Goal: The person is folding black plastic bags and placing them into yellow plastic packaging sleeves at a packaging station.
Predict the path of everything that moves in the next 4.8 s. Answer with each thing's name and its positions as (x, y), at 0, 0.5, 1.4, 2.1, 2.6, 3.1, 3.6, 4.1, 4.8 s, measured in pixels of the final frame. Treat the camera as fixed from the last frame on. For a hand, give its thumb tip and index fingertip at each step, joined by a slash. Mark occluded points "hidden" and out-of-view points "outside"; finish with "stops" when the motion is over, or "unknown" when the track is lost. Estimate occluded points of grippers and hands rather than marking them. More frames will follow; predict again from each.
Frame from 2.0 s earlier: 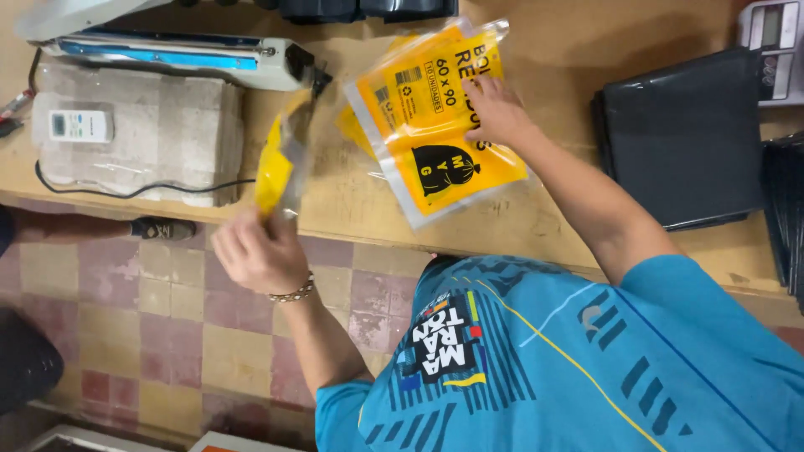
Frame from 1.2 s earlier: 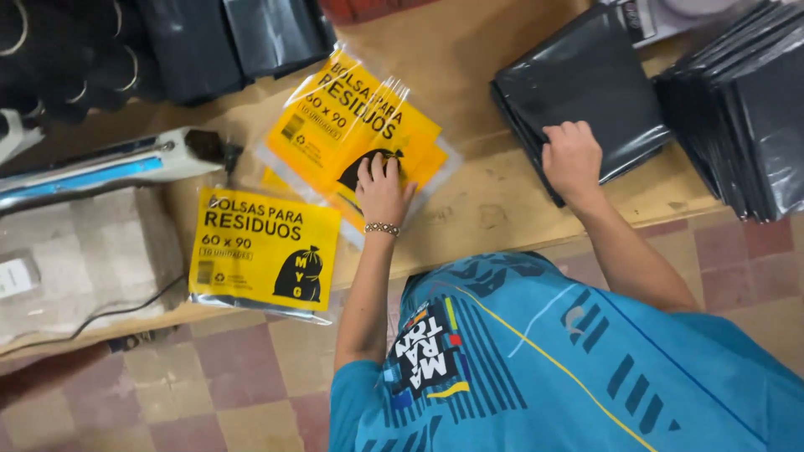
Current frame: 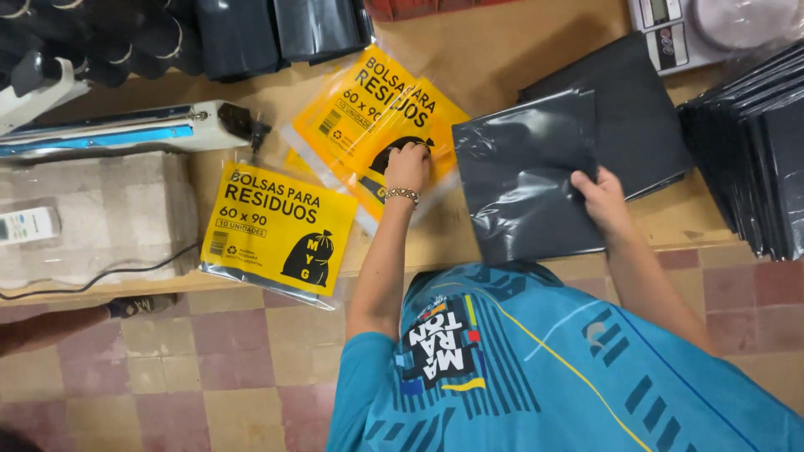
yellow printed packaging sleeve: (383, 132) (388, 129) (392, 121) (386, 119) (389, 123) (397, 128) (391, 130) (424, 185) (238, 213)
folded black plastic bags: (528, 178) (511, 205) (460, 206) (462, 204) (489, 190) (455, 207) (448, 217) (440, 236) hidden
left hand: (428, 161)/(424, 159) (427, 149)/(425, 150) (421, 159)/(419, 155) (408, 150)/(406, 152) (414, 147)/(414, 147) (420, 156)/(423, 155) (377, 214)/(375, 206) (436, 268)/(406, 238) (235, 270)/(246, 250)
right hand: (575, 169)/(578, 172) (551, 193)/(553, 196) (476, 189)/(471, 174) (485, 189)/(480, 170) (522, 174)/(521, 155) (461, 179)/(455, 153) (467, 146)/(476, 147) (481, 213)/(484, 224) (577, 174)/(577, 152)

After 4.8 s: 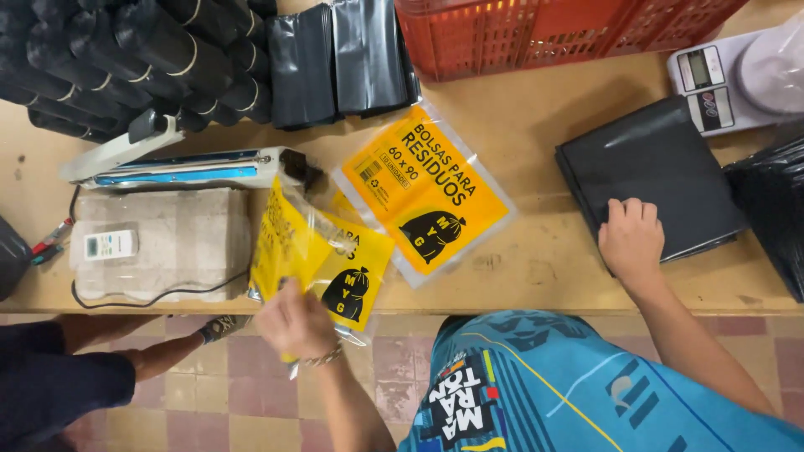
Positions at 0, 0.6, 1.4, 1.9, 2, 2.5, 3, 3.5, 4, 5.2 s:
yellow printed packaging sleeve: (289, 245) (322, 264) stops
yellow printed packaging sleeve: (423, 191) (423, 191) (416, 181) (420, 171) (420, 174) (413, 163) (428, 177) (429, 180) (433, 183) (460, 213)
folded black plastic bags: (649, 180) (638, 184) (579, 220) (549, 243) (552, 243) (547, 258) (541, 259) (550, 255) (497, 262) (422, 223)
left hand: (281, 297)/(293, 279) (441, 235)/(446, 231) (448, 244)/(441, 231) (477, 219)/(461, 203) (472, 214)/(461, 207) (461, 201)/(458, 203) (454, 206)/(457, 207) (461, 212)/(454, 211) (459, 218)/(457, 220) (452, 267)/(445, 241)
right hand: (614, 226)/(615, 204) (583, 241)/(569, 213) (622, 212)/(623, 216) (588, 236)/(593, 240) (590, 237)/(596, 242) (580, 254)/(584, 258) (575, 249)/(580, 254) (582, 244)/(587, 249) (497, 232)/(499, 224) (492, 247)/(487, 255)

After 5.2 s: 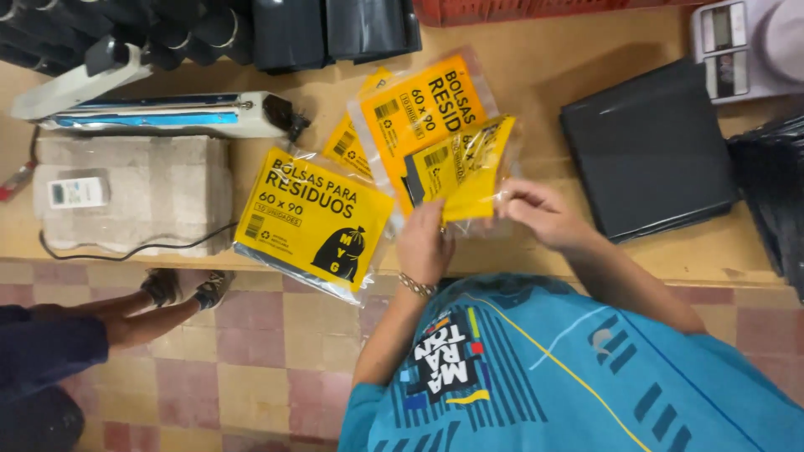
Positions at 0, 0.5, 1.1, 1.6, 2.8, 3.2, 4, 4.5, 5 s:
yellow printed packaging sleeve: (461, 169) (282, 209) (308, 222) stops
yellow printed packaging sleeve: (421, 116) (421, 116) (421, 116) (421, 116) (449, 129) (456, 135) (439, 135) (466, 192) (422, 188)
folded black plastic bags: (648, 148) (648, 148) (672, 149) (561, 221) (561, 228) (553, 228) (482, 227) (492, 250) hidden
left hand: (448, 226)/(442, 199) (293, 255)/(305, 233) (464, 176)/(460, 172) (525, 204)/(525, 185) (476, 166)/(477, 171) (480, 176)/(480, 173) (411, 227)/(405, 205) (455, 278)/(448, 263) (392, 209)/(384, 190)
right hand: (494, 207)/(488, 214) (603, 192)/(612, 176) (589, 211)/(583, 187) (580, 207)/(578, 197) (601, 227)/(604, 227) (591, 227)/(594, 224) (509, 158)/(510, 159) (538, 223)/(532, 234) (480, 177)/(485, 159)

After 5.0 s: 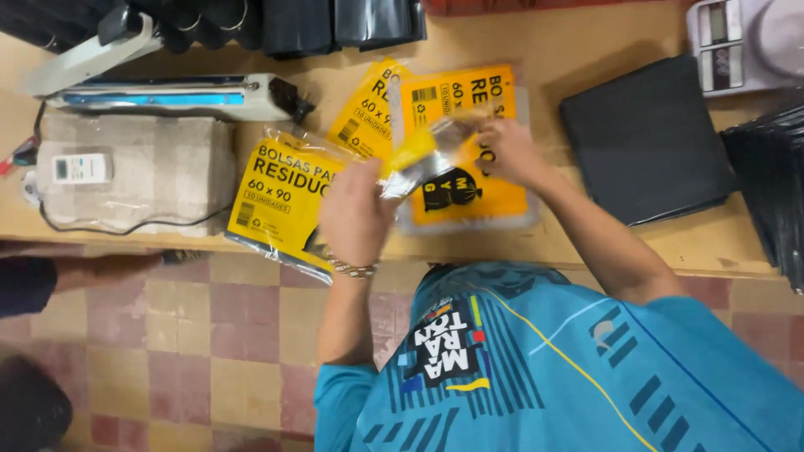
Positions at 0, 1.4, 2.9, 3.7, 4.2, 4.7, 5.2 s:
yellow printed packaging sleeve: (415, 161) (311, 189) stops
yellow printed packaging sleeve: (462, 148) (462, 148) (465, 139) (457, 112) stops
folded black plastic bags: (647, 141) (647, 141) (629, 200) (558, 226) (552, 230) stops
left hand: (386, 185)/(378, 164) (547, 152)/(532, 143) (483, 216)/(482, 173) (484, 176)/(481, 158) (485, 170)/(478, 159) (480, 154)/(478, 149) (476, 150)/(473, 151)
right hand: (474, 163)/(479, 147) (584, 213)/(602, 185) (668, 184)/(666, 182) (596, 222)/(599, 217) (589, 229)/(591, 225) (579, 227)/(580, 223) (583, 226)/(584, 222)

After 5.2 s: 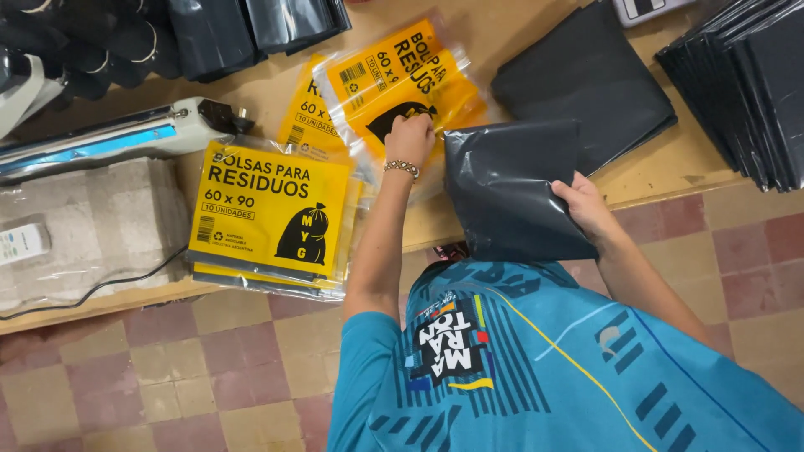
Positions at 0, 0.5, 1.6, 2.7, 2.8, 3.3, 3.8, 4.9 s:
yellow printed packaging sleeve: (404, 103) (410, 102) (425, 156) (239, 208) (248, 204) (250, 211) stops
folded black plastic bags: (518, 191) (479, 191) (455, 218) hidden hidden hidden hidden hidden
folded black plastic bags: (585, 85) (585, 85) (585, 85) (596, 84) (594, 85) (523, 178) (559, 152) (517, 180)
left hand: (431, 132)/(428, 133) (443, 138)/(434, 130) (400, 248)/(398, 235) (322, 217)/(285, 216) (334, 194)/(289, 192) (485, 161)/(490, 144) (431, 190)/(429, 173) (431, 133)/(432, 134)
right hand: (553, 179)/(552, 176) (496, 170)/(493, 168) (503, 200)/(499, 198) (558, 140)/(559, 130) (553, 147)/(552, 140) (530, 188)/(550, 147) (593, 147)/(596, 145) (546, 177)/(547, 181)

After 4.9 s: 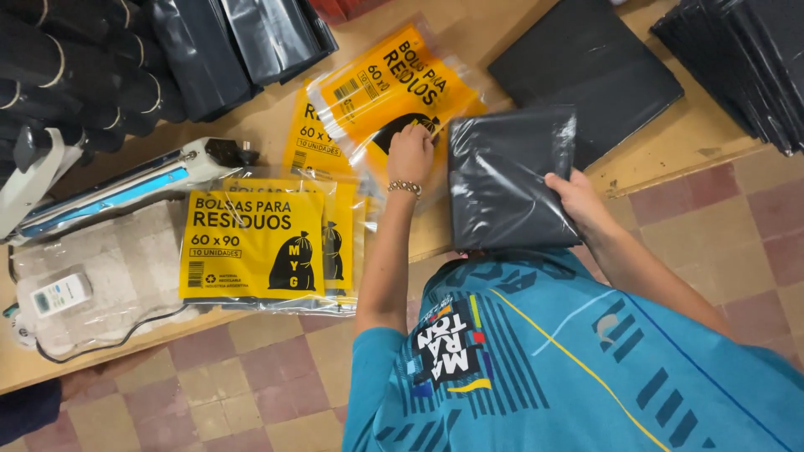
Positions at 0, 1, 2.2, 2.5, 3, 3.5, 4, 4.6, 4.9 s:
yellow printed packaging sleeve: (396, 107) (401, 108) (387, 114) (382, 107) (413, 156) (408, 157) (189, 235) (255, 239) (255, 239)
folded black plastic bags: (513, 180) (517, 193) (443, 201) (443, 201) (450, 224) (360, 185) hidden hidden hidden
yellow printed packaging sleeve: hidden hidden hidden hidden hidden (381, 94) (381, 94) (415, 118) (401, 118)
folded black plastic bags: (585, 73) (585, 73) (585, 73) (585, 73) (585, 73) (585, 73) (585, 73) (586, 71) (577, 98)
left hand: (424, 141)/(425, 142) (443, 143)/(436, 146) (441, 144)/(443, 142) (369, 183)/(362, 169) (400, 249)/(402, 240) (428, 210)/(416, 188) (188, 303)/(184, 299) (436, 207)/(439, 179) (439, 179)/(433, 146)
right hand: (544, 171)/(546, 175) (545, 185)/(547, 187) (460, 125)/(471, 119) (445, 120)/(452, 119) (494, 179)/(499, 187) (460, 173)/(454, 169) (435, 133)/(424, 94) (555, 137)/(551, 122) (549, 170)/(547, 168)

